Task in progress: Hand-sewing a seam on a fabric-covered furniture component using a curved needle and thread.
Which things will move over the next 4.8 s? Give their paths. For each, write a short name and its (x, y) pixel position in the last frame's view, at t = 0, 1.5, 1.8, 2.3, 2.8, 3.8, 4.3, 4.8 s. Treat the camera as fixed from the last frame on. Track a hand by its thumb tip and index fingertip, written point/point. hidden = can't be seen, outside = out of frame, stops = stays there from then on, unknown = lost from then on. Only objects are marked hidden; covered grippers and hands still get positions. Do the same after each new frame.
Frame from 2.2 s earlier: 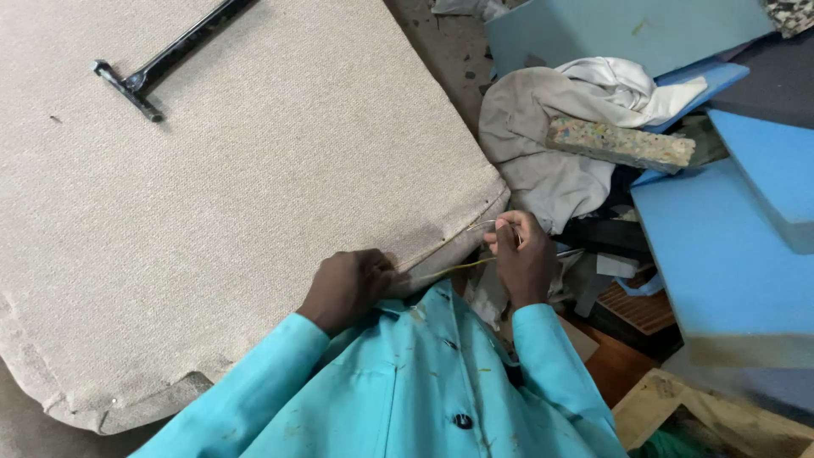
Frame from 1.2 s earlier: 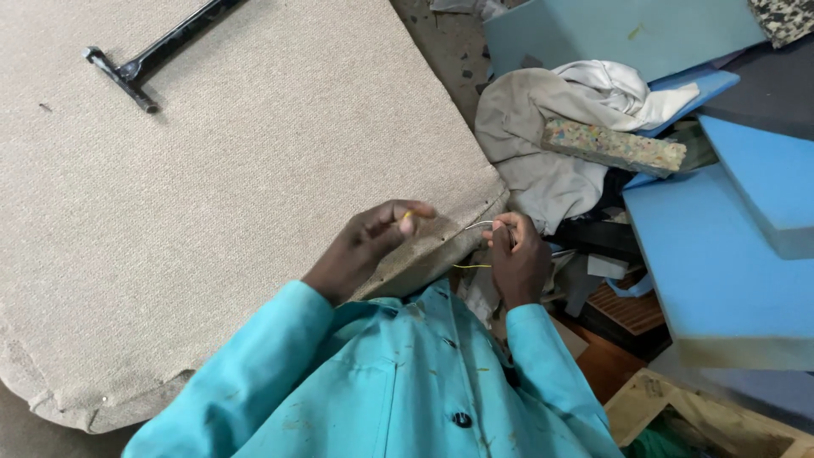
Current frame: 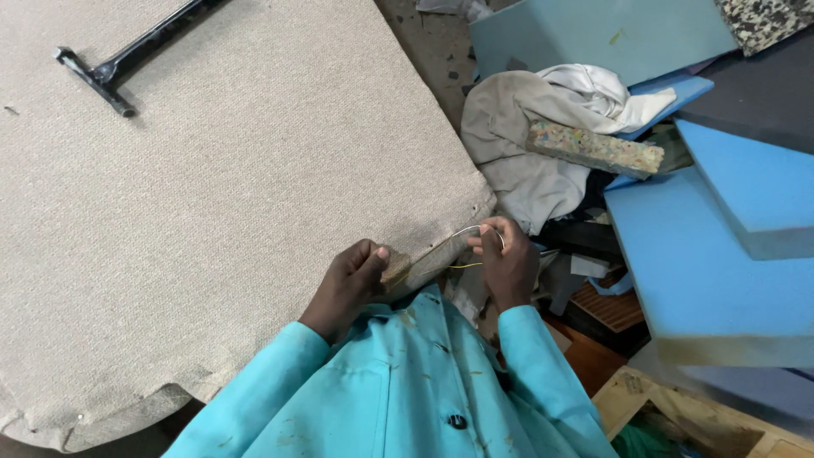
curved metal needle: (477, 226) (476, 223) (463, 226) (458, 231) (454, 231) (405, 253) (475, 187) hidden
yellow sewing thread: (426, 261) (419, 261) (418, 261) (412, 264) (376, 263) (353, 233) (469, 267) (431, 255)
left hand: (391, 249)/(386, 271) (395, 247)/(391, 264) (393, 249)/(390, 265) (394, 256)/(387, 272) (345, 249)/(327, 203) (425, 249)/(420, 254) (436, 277)/(424, 295) (324, 281)/(316, 318)
right hand: (485, 228)/(482, 224) (470, 226)/(476, 225) (469, 226)/(474, 220) (463, 233)/(461, 229) (459, 227)/(457, 228) (438, 264)/(431, 270) (528, 202)/(527, 211) (461, 178)/(445, 171)

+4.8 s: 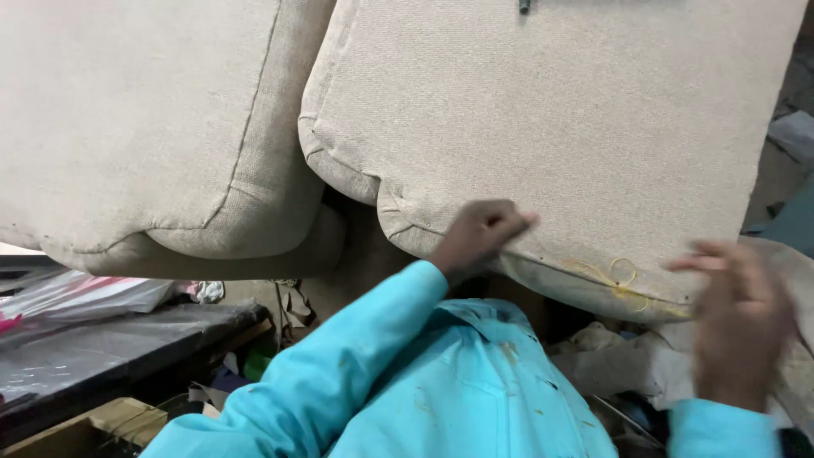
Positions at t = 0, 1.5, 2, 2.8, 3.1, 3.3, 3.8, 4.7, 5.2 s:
curved metal needle: hidden hidden (674, 332) (657, 306) (659, 303) (662, 302) (638, 293) (648, 293) (662, 339)
yellow sewing thread: (621, 286) (676, 332) (563, 290) (575, 290) (588, 297) (594, 295) (600, 298) (641, 360) (636, 341)
left hand: (534, 217)/(499, 234) (545, 270)/(522, 263) (536, 296)/(518, 281) (525, 307)/(512, 290) (536, 324)/(522, 306) (561, 341)/(539, 322) (588, 285)/(604, 280) (583, 287)/(609, 280) (589, 273)/(594, 268)
right hand: (713, 263)/(702, 245) (773, 392)/(785, 381) (678, 336)/(679, 331) (663, 309)/(662, 310) (657, 305)/(660, 303) (658, 301)/(662, 301) (648, 298)/(653, 306) (660, 302)/(658, 307) (602, 282)/(621, 272)

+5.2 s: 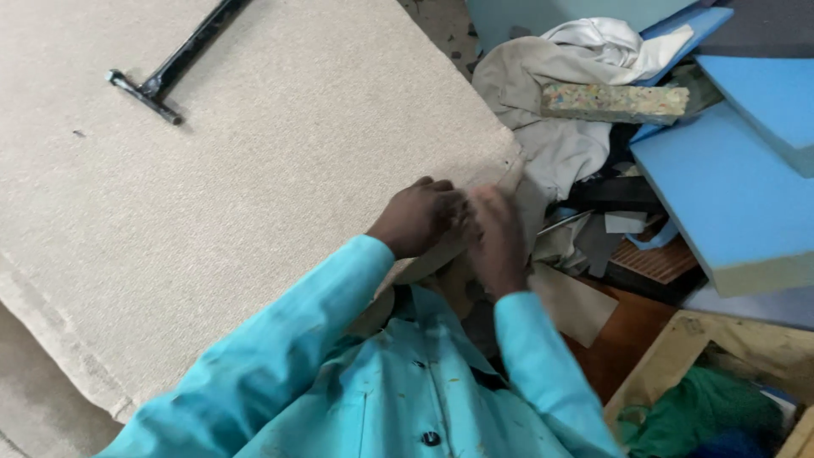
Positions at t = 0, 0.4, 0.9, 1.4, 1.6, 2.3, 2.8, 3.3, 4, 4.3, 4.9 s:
curved metal needle: (535, 200) (566, 210) (603, 222) (538, 201) (519, 196) (508, 192) (495, 197) (489, 195) (492, 193) (478, 201) (484, 206)
yellow sewing thread: (528, 222) (516, 219) (500, 214) (492, 218) (491, 209) (451, 265) (449, 257) (449, 252) (482, 239) (481, 233) (476, 220)
left hand: (459, 223)/(457, 216) (517, 215)/(514, 218) (391, 189)/(384, 198) (413, 234)/(416, 239) (456, 197)/(459, 230) (397, 292)/(393, 315) (386, 269)/(376, 290) (412, 292)/(398, 299) (463, 224)/(465, 208) (466, 224)/(467, 217) (489, 239)/(492, 224)
right hand: (471, 218)/(471, 199) (528, 198)/(517, 204) (622, 230)/(609, 225) (539, 208)/(536, 202) (525, 200)/(521, 196) (519, 193)/(515, 190) (499, 196)/(497, 194) (497, 193)/(498, 188) (501, 184)/(506, 187) (484, 193)/(488, 190) (513, 216)/(495, 228)

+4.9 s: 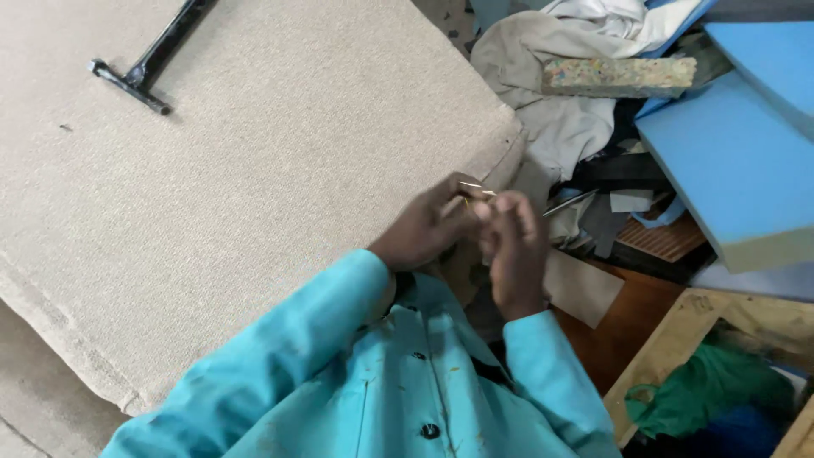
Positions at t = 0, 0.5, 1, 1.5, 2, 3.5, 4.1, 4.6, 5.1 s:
curved metal needle: (478, 188) (641, 218) (519, 184) (499, 186) (495, 179) (483, 184) stops
yellow sewing thread: (471, 204) (496, 208) (458, 222) (456, 218) (454, 220) (453, 220) (453, 228) (453, 216) (453, 217)
left hand: (485, 223)/(487, 207) (430, 191)/(422, 205) (447, 261)/(446, 259) (440, 238)/(436, 264) (441, 245)/(437, 269) (434, 243)/(431, 261) (428, 239)/(426, 257) stops
right hand: (508, 197)/(491, 211) (656, 214)/(645, 213) (539, 189)/(540, 182) (502, 189)/(502, 184) (500, 181)/(498, 179) (489, 190)/(496, 182) (491, 186)/(495, 190) (483, 179)/(496, 187) (484, 181)/(494, 185)

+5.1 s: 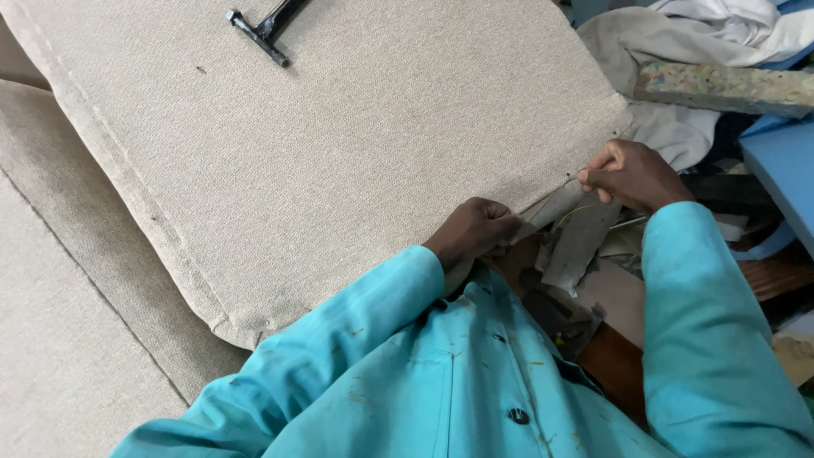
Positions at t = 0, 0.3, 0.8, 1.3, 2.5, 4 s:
curved metal needle: (576, 178) (575, 178) (575, 179) (573, 180) (577, 181) (647, 277)
yellow sewing thread: (542, 206) (541, 206) (524, 241) hidden hidden (548, 243)
left hand: (516, 225)/(506, 242) (516, 223)/(506, 240) (572, 327)/(547, 316) (539, 199)/(543, 191) (540, 220)/(541, 198) (475, 178)/(465, 187)
right hand: (580, 173)/(590, 180) (580, 173)/(591, 178) (584, 182)/(590, 175) (585, 182)/(588, 177) (588, 180)/(593, 174) (649, 282)/(642, 282)

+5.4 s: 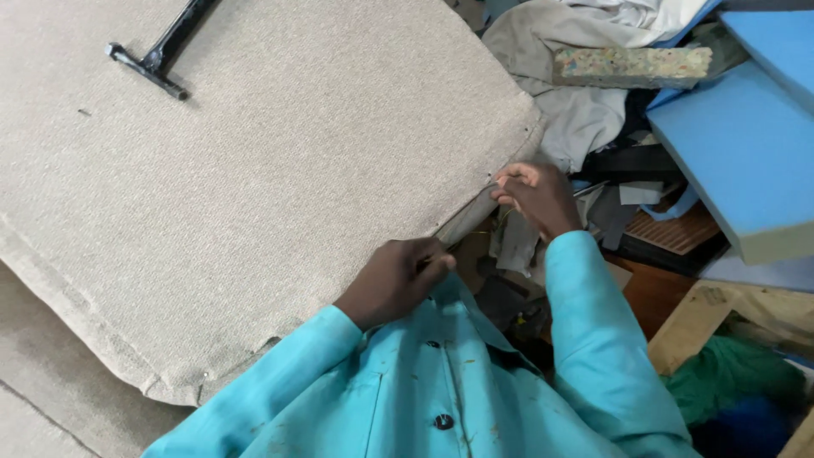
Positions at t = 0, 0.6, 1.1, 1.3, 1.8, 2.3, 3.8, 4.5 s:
curved metal needle: (497, 184) (485, 180) (482, 187) (490, 181) (474, 191) (503, 213) (496, 185) (488, 192)
left hand: (453, 262)/(435, 277) (452, 208)/(443, 195) (453, 209)/(454, 200) (459, 212)/(466, 200) (457, 212)/(455, 212) (507, 254)/(491, 229) (463, 259)/(444, 280) (475, 279)/(454, 282)
right hand: (502, 182)/(498, 180) (495, 182)/(495, 175) (483, 190)/(482, 186) (503, 177)/(504, 172) (483, 180)/(484, 179) (534, 202)/(512, 204) (502, 186)/(497, 185) (490, 193)/(496, 187)

